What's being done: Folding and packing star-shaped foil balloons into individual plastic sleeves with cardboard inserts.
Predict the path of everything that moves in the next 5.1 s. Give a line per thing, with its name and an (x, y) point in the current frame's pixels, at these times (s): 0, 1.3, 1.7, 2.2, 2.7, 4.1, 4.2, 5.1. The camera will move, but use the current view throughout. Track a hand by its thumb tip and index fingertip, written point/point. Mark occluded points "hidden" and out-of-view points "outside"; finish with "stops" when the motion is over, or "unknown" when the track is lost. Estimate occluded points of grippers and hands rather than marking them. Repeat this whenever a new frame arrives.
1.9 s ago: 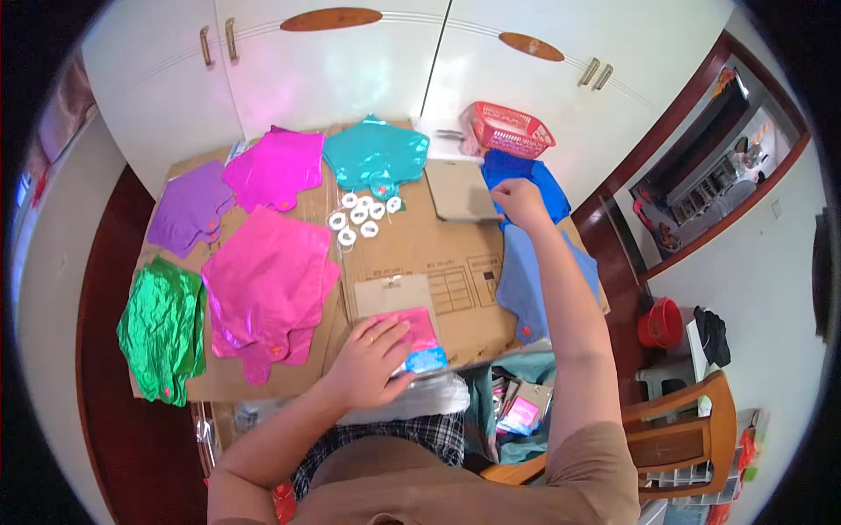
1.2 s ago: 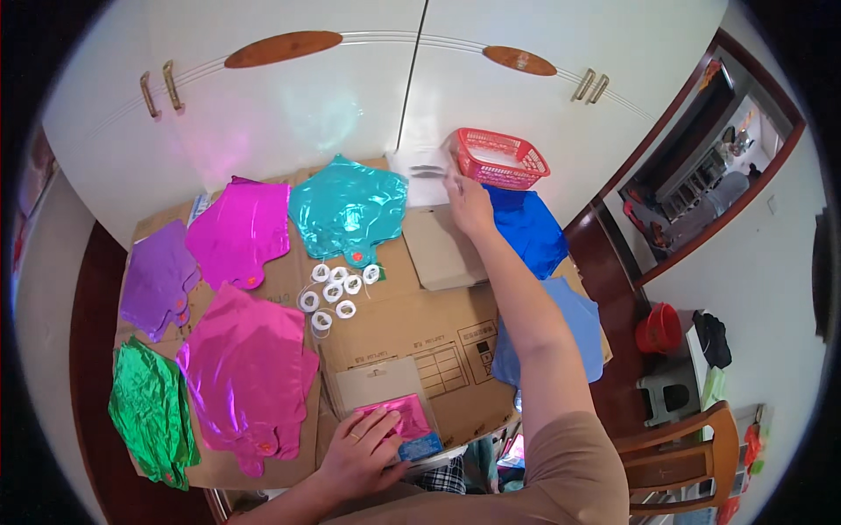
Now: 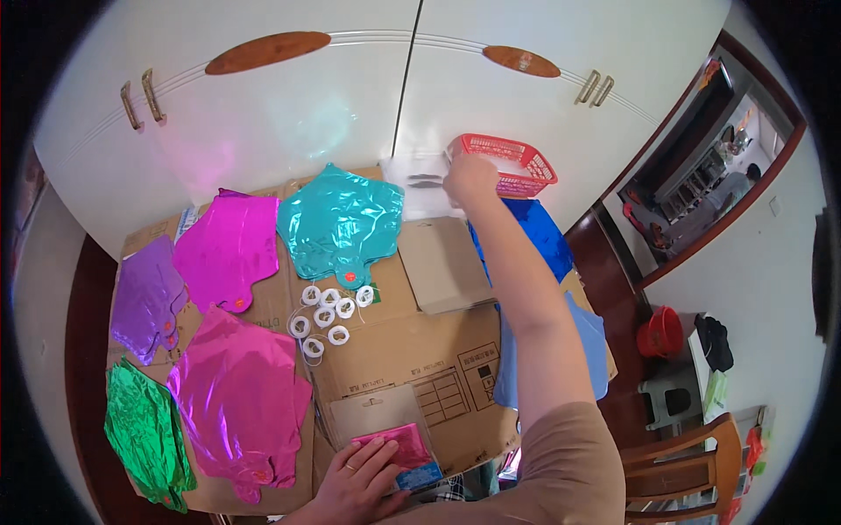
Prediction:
thin clear straw: (448, 155) (468, 465) (454, 489) hidden hidden hidden hidden hidden
left hand: (406, 490)/(396, 470) (398, 485)/(394, 476) (396, 474)/(396, 470) (400, 475)/(400, 467) (402, 479)/(401, 469) (400, 479)/(413, 466) (400, 479)/(412, 467) (385, 511)/(382, 494)
right hand: (454, 174)/(461, 174) (501, 486)/(492, 477) (475, 502)/(471, 493) (447, 471)/(441, 458) (467, 468)/(465, 459) (459, 482)/(459, 481) outside (492, 498)/(475, 472)

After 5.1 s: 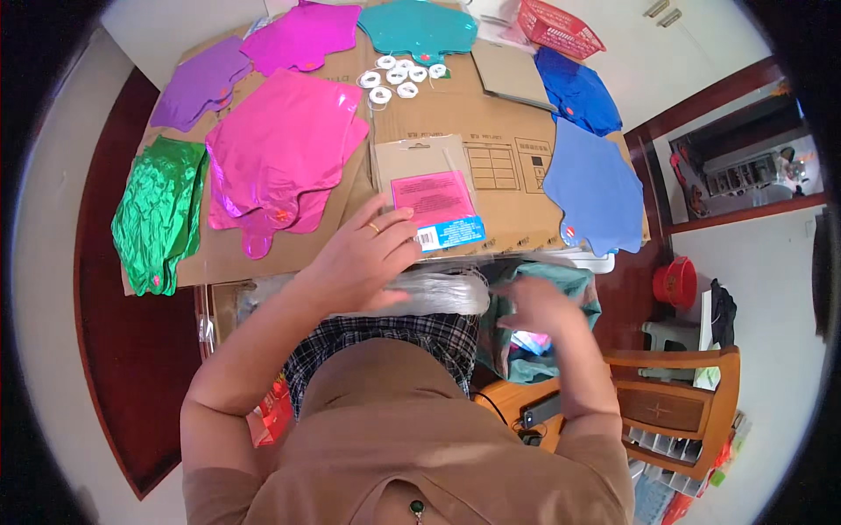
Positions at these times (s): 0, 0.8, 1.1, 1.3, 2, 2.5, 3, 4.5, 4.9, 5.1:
plastic balloon packet with cardboard insert: (427, 194) (414, 194) (417, 192) (411, 207) (527, 313) (535, 331) stops
pink star foil balloon: (281, 142) (281, 142) (281, 142) (281, 142) (281, 142) (281, 142) (278, 136) (273, 124) stops
left hand: (405, 290)/(410, 256) (381, 260)/(423, 221) (413, 264)/(441, 223) (410, 272)/(437, 236) (314, 312)/(324, 303) (282, 172)/(267, 163) (302, 162)/(289, 162) (306, 164)/(286, 174) (289, 146)/(288, 155) (275, 135)/(279, 145)
right hand: (512, 325)/(498, 292) (458, 229)/(485, 222) (490, 235)/(513, 242) (505, 292)/(505, 303) (552, 328)/(543, 329) (510, 302)/(513, 307) (386, 219)/(386, 217) (337, 160)/(334, 142) (318, 169)/(327, 150) (310, 160)/(318, 142)

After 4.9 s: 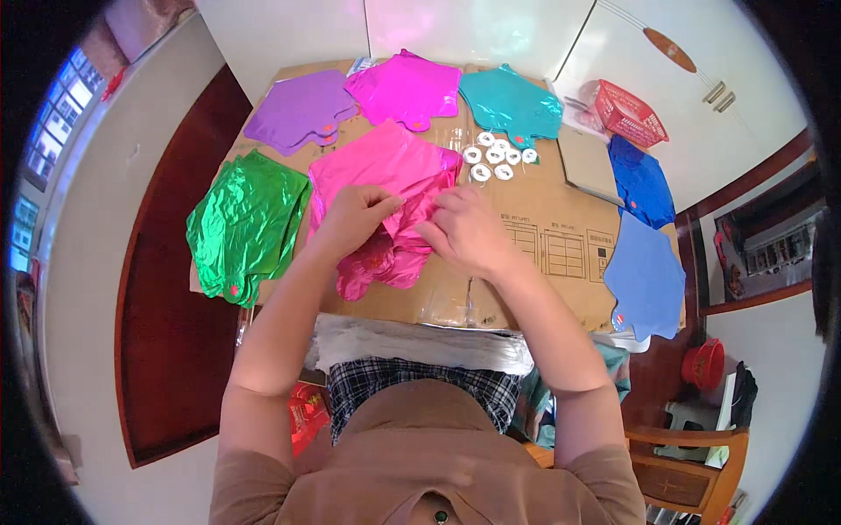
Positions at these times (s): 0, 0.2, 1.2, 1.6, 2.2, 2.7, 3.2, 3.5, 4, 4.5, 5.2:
pink star foil balloon: (388, 175) (389, 172) (475, 246) (535, 253) (568, 321) stops
green star foil balloon: (247, 223) (247, 223) (247, 223) (247, 223) (229, 215) (285, 184) (523, 233) (533, 246) (536, 250) (513, 263) (513, 263)
purple star foil balloon: (301, 109) (301, 109) (301, 109) (301, 109) (301, 109) (301, 109) (301, 109) (301, 109) (301, 109) (295, 109) (361, 7)
left hand: (400, 201)/(395, 207) (387, 186)/(388, 195) (524, 304)/(520, 291) (343, 232)/(337, 227) (243, 226)/(245, 230) (293, 231)/(284, 220) (468, 247)/(469, 219) (474, 255)/(459, 188) (481, 246)/(470, 221) (267, 165)/(262, 161) (296, 140)/(289, 134)
right hand: (425, 230)/(434, 214) (415, 218)/(424, 202) (536, 212)/(523, 219) (583, 244)/(588, 237) (447, 212)/(448, 195) (302, 191)/(312, 165) (580, 244)/(576, 243) (580, 261)/(581, 260) (597, 204)/(615, 196) (292, 134)/(303, 126) outside

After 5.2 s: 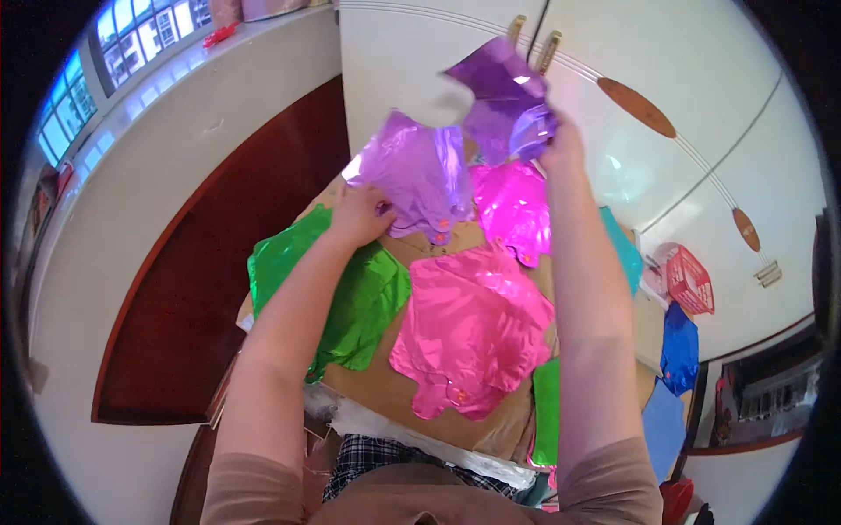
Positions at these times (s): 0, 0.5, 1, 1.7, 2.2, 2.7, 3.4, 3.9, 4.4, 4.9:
purple star foil balloon: (506, 102) (517, 233) (541, 253) (629, 409) (688, 400) (588, 392) (567, 395) stops
purple star foil balloon: hidden hidden (513, 210) (388, 172) (389, 171) (390, 173) (403, 179) stops
magenta star foil balloon: (513, 207) (513, 207) (513, 207) (513, 207) (513, 207) (513, 207) (512, 202) (511, 198) (583, 178) (604, 376)
left hand: (392, 215)/(385, 203) (521, 202)/(521, 221) (525, 227)/(506, 236) (351, 167)/(342, 170) (345, 164)/(341, 161) (346, 166)/(304, 169) (420, 219)/(399, 186) (473, 222)/(473, 203) (490, 215)/(484, 211) (502, 209)/(489, 205)
right hand: (549, 102)/(539, 101) (521, 249)/(529, 239) (566, 245)/(560, 240) (652, 396)/(652, 393) (722, 392)/(722, 387) (556, 414)/(560, 405) (486, 214)/(500, 215) (488, 215)/(497, 217) (606, 176)/(596, 175) (581, 410)/(585, 411)

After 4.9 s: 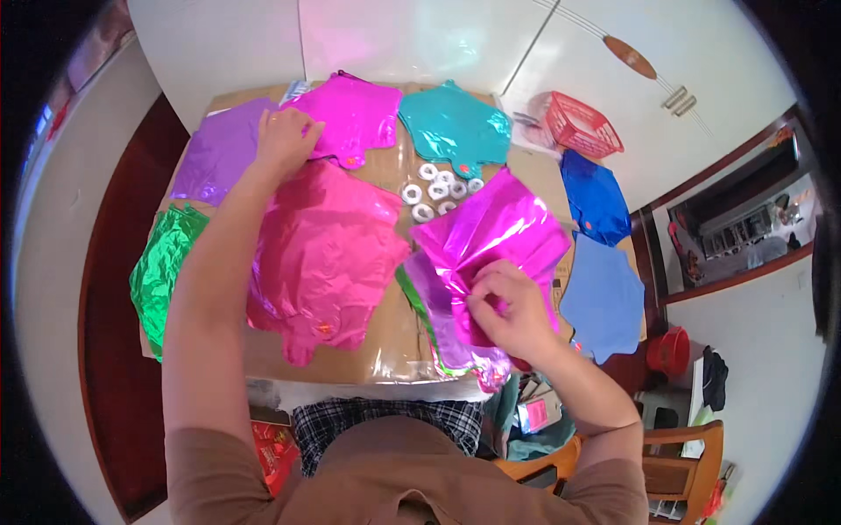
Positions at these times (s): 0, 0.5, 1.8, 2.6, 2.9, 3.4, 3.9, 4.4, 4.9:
magenta star foil balloon: (491, 252) (487, 295) (503, 377) (503, 377) (503, 377) (503, 377) hidden hidden hidden
teal star foil balloon: (455, 126) (455, 126) (523, 230) (493, 294) (442, 358) stops
dark blue star foil balloon: (594, 198) (594, 198) (594, 198) (599, 201) (591, 194) (594, 195) (720, 247) (520, 292) (535, 307)
left hand: (323, 126)/(312, 128) (439, 317)/(449, 296) (421, 144)/(418, 131) (452, 299)/(466, 282) (542, 199)/(538, 194) (561, 199)/(558, 193) (566, 186)/(561, 183) (489, 255)/(494, 241) (472, 295)/(486, 279)
right hand: (475, 300)/(481, 300) (494, 237)/(498, 244) (502, 293)/(506, 290) (579, 186)/(593, 196) (567, 187)/(577, 193) (580, 185)/(579, 189) (736, 245)/(725, 232) (458, 313)/(468, 310) (582, 276)/(592, 284)

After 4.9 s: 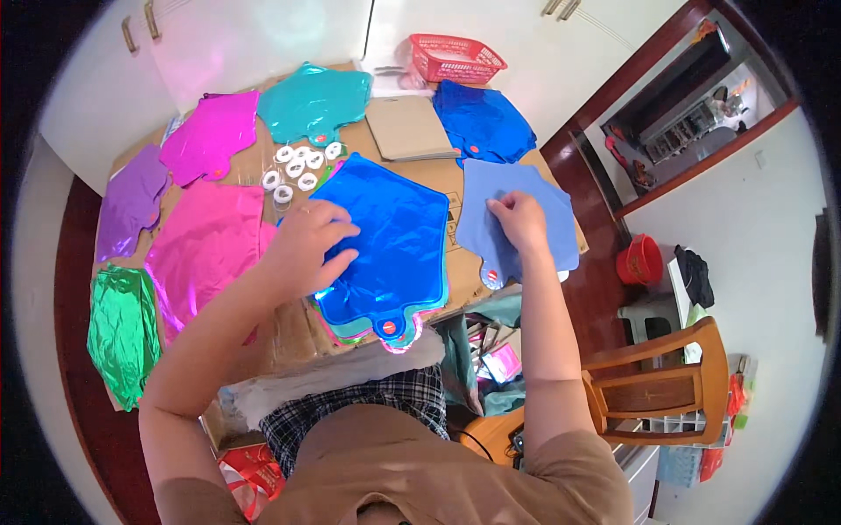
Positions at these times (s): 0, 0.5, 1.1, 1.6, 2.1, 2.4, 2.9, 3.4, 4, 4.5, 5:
light blue star foil balloon: (516, 218) (515, 219) (525, 219) (604, 210) (519, 223) (684, 181) (517, 214) (510, 221) stops
light blue star foil balloon: hidden hidden hidden hidden (483, 205) (410, 197) (365, 254) (356, 240) (361, 247) (365, 253) (357, 255)
left hand: (347, 257)/(354, 235) (448, 213)/(454, 203) (468, 222)/(475, 210) (509, 205)/(505, 192) (483, 202)/(478, 205) (347, 217)/(357, 223) (318, 269)/(275, 221) (308, 251)/(274, 207) (373, 332)/(369, 311) (394, 321)/(409, 327) (391, 325)/(410, 328)
right hand: (486, 203)/(503, 208) (484, 205)/(497, 208) (570, 200)/(566, 198) (609, 191)/(608, 197) (553, 204)/(552, 210) (731, 230)/(726, 216) (492, 199)/(500, 196) (404, 289)/(397, 267) (438, 303)/(418, 281) (333, 271)/(314, 229) (335, 235)/(328, 191)

